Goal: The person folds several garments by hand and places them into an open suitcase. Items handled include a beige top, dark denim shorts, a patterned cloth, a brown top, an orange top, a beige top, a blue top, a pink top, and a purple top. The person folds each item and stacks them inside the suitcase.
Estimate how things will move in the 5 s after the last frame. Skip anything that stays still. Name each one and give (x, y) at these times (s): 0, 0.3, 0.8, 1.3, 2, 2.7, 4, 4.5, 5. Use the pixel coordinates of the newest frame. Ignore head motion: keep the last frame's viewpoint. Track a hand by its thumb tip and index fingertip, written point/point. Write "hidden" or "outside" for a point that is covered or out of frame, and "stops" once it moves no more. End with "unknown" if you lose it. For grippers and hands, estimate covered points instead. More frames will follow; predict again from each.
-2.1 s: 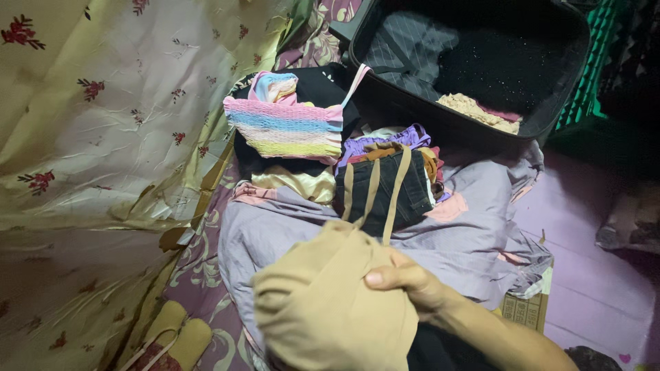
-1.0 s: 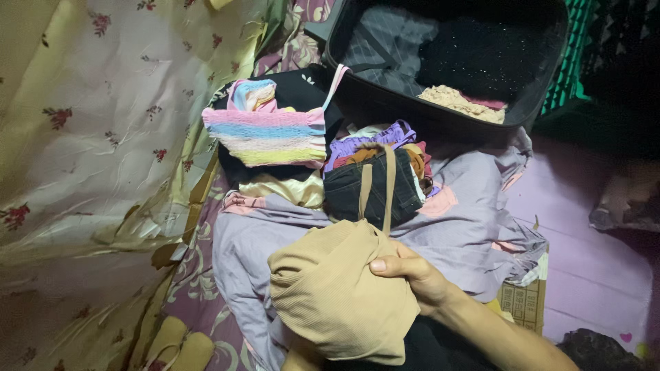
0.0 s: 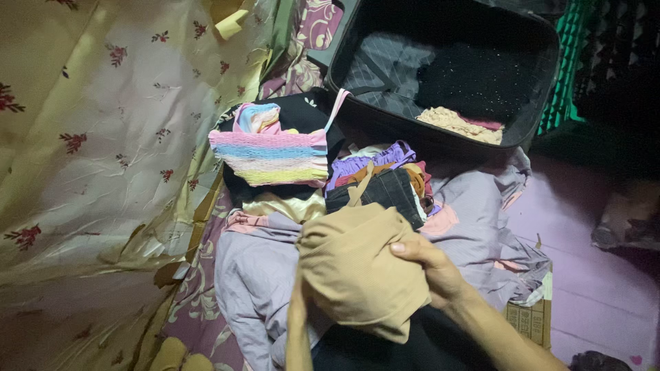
beige ribbed top: (363, 268) (358, 277) (364, 263) (363, 265) (382, 288) (390, 261) (371, 242) (379, 239) (391, 254)
left hand: (320, 257)/(332, 238) (334, 265)/(357, 252) (320, 263)/(330, 241) (345, 272)/(339, 235) (354, 297)/(361, 255) (353, 268)/(346, 246) (340, 240)/(345, 222) (347, 242)/(356, 227) (365, 245)/(369, 220)
right hand: (397, 247)/(368, 229) (388, 256)/(361, 242) (391, 243)/(375, 239) (409, 225)/(384, 224) (391, 257)/(365, 264) (416, 249)/(395, 220) (429, 228)/(413, 233) (415, 237)/(398, 223) (446, 223)/(408, 219)

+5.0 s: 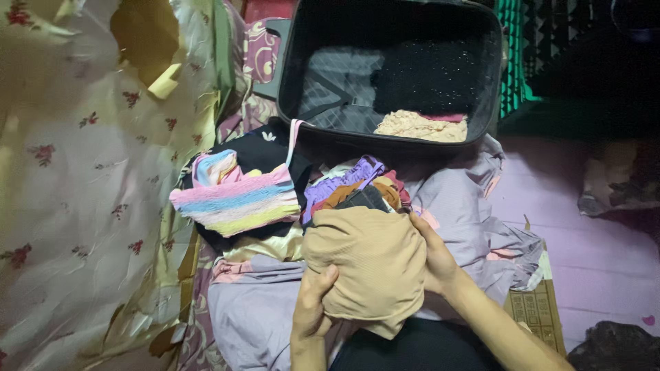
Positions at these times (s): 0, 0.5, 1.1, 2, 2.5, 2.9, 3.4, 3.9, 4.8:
beige ribbed top: (365, 266) (366, 278) (349, 283) (348, 277) (343, 255) (361, 237) (361, 239) (372, 225) (367, 24)
left hand: (333, 267)/(337, 236) (323, 284)/(348, 265) (311, 284)/(314, 253) (309, 281)/(315, 255) (308, 263)/(318, 244) (315, 244)/(331, 230) (304, 244)/(321, 225) (346, 225)/(345, 202) outside
right hand: (413, 219)/(377, 224) (381, 262)/(357, 237) (404, 244)/(381, 242) (368, 235)/(347, 240) (388, 210)/(366, 212) (394, 212)/(376, 213) (412, 205)/(392, 197) (424, 197)/(399, 191) (408, 91)/(390, 81)

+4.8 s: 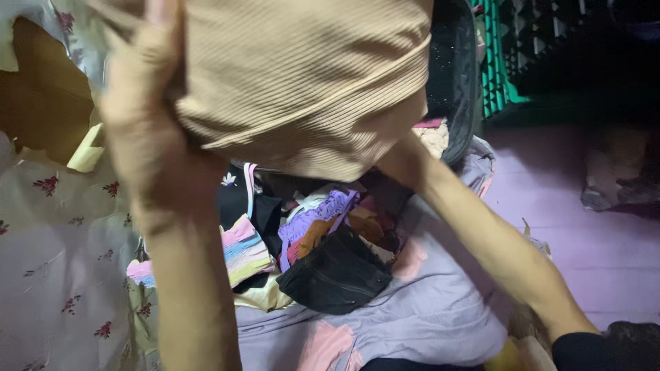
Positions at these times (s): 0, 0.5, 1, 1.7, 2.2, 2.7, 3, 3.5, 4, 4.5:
beige ribbed top: (299, 72) (302, 97) (308, 132) stops
dark denim shorts: (335, 273) (335, 273) (335, 273) (335, 273) (335, 273) (327, 291) (337, 326) (315, 309) (328, 363) (367, 240)
left hand: (157, 25)/(181, 0) (259, 90)/(267, 74) (284, 138)/(267, 103) (288, 120)/(282, 106) (319, 280)/(293, 254) (332, 304)/(307, 286) (335, 357)/(315, 320) (277, 348)/(285, 305) (297, 370)/(304, 344) (336, 299)/(319, 280)
right hand: (373, 118)/(350, 107) (357, 69)/(333, 81) (338, 129)/(346, 125) (335, 127)/(339, 114) (320, 199)/(316, 190) (327, 268)/(319, 244) (360, 333)/(343, 282) (350, 311)/(339, 284) (355, 363)/(341, 330) (394, 243)/(382, 237)

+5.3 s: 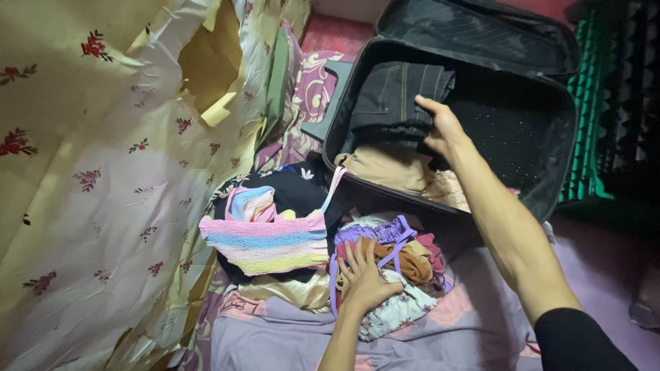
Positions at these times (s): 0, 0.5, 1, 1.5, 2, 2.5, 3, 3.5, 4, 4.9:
white floral cloth: (397, 306) (397, 306) (397, 306) (389, 301) (376, 314) (385, 329) (358, 332) outside (405, 330) (470, 191)
left hand: (401, 290)/(370, 239) (397, 286)/(368, 236) (396, 294)/(363, 248) (376, 328)/(364, 317) (341, 346)/(336, 331) (366, 369)/(354, 322) (316, 370)/(310, 332) outside/(343, 340) (387, 322)/(392, 303) (392, 264)/(390, 257)
right hand: (417, 102)/(406, 107) (398, 143)/(399, 134) (422, 271)/(419, 260) (410, 320)/(412, 289) (435, 340)/(412, 306) outside/(404, 356) outside/(409, 335) outside/(403, 356) (447, 332)/(421, 303) (506, 191)/(514, 170)

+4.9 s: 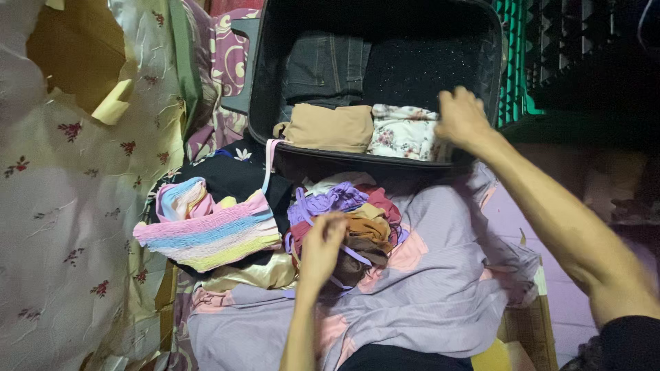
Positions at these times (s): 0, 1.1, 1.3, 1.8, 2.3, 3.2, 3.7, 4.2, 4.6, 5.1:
dark brown top: (354, 263) (333, 276) (333, 291) (283, 355) outside (280, 353) (305, 338) (292, 333) (292, 327) (323, 352)
left hand: (342, 225)/(340, 218) (342, 283)/(328, 279) (328, 285)/(318, 290) (276, 345)/(266, 328) outside/(241, 346) (275, 356)/(269, 336) (292, 351)/(287, 323) outside/(213, 364) (194, 369)/(188, 355) (324, 357)/(307, 323)
right hand: (443, 126)/(447, 102) (347, 289)/(327, 269) (344, 290)/(341, 280) (321, 329)/(292, 301) (302, 352)/(298, 330) (319, 326)/(308, 295) (304, 360)/(297, 332) (357, 281)/(347, 274) (373, 268)/(366, 274) (344, 354)/(316, 342)

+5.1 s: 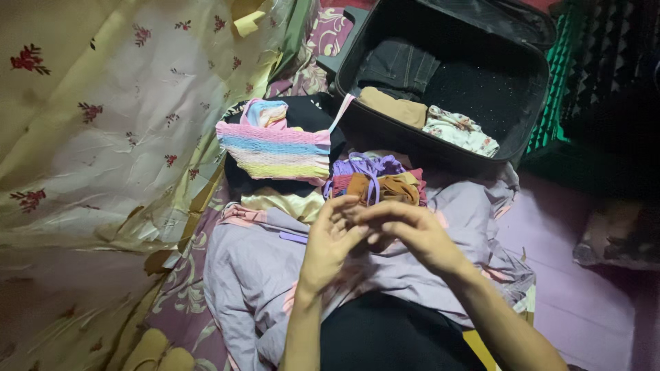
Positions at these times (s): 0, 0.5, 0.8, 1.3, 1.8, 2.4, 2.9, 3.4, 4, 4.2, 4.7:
dark brown top: (363, 229) (366, 217) (363, 210) (381, 188) (371, 196) (366, 221) (454, 169) (453, 132) stops
orange top: (384, 190) (384, 190) (384, 190) (384, 190) (384, 190) (384, 190) (384, 190) (384, 190) (372, 174) (361, 186) (406, 147)
left hand: (367, 227)/(359, 200) (355, 211)/(357, 186) (339, 186)/(334, 160) (389, 242)/(338, 191) (337, 192)/(338, 168) (345, 196)/(361, 180) (350, 241)/(356, 234) (339, 232)/(340, 228) (346, 233)/(328, 227) (339, 233)/(331, 238) (329, 188)/(332, 187)
right hand: (385, 228)/(363, 215) (407, 214)/(398, 172) (392, 212)/(385, 202) (414, 186)/(405, 174) (432, 203)/(426, 197) (405, 224)/(394, 221) (476, 160)/(466, 157) (506, 145)/(509, 137) (388, 206)/(393, 184) (393, 200)/(393, 192) (381, 197)/(380, 180)

